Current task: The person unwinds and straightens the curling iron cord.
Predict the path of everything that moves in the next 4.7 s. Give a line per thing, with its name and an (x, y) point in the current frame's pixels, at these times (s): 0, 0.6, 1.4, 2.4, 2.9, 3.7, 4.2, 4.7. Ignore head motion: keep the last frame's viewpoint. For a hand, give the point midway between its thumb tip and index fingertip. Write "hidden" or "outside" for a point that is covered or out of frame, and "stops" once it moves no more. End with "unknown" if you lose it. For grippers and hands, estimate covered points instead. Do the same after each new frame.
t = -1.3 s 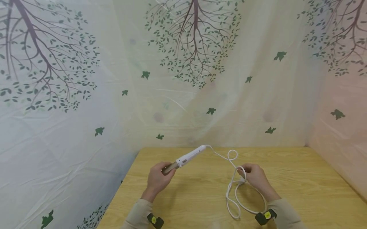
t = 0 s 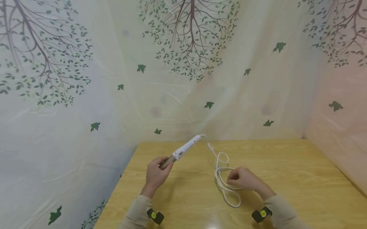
white curling iron with cord: (181, 151) (171, 145) (162, 145) (141, 149) (143, 152) (150, 161) (153, 164) (154, 167)
left hand: (172, 161) (164, 158) (155, 157) (136, 161) (136, 165) (142, 171) (144, 175) (144, 177)
right hand: (228, 182) (234, 185) (259, 178) unknown

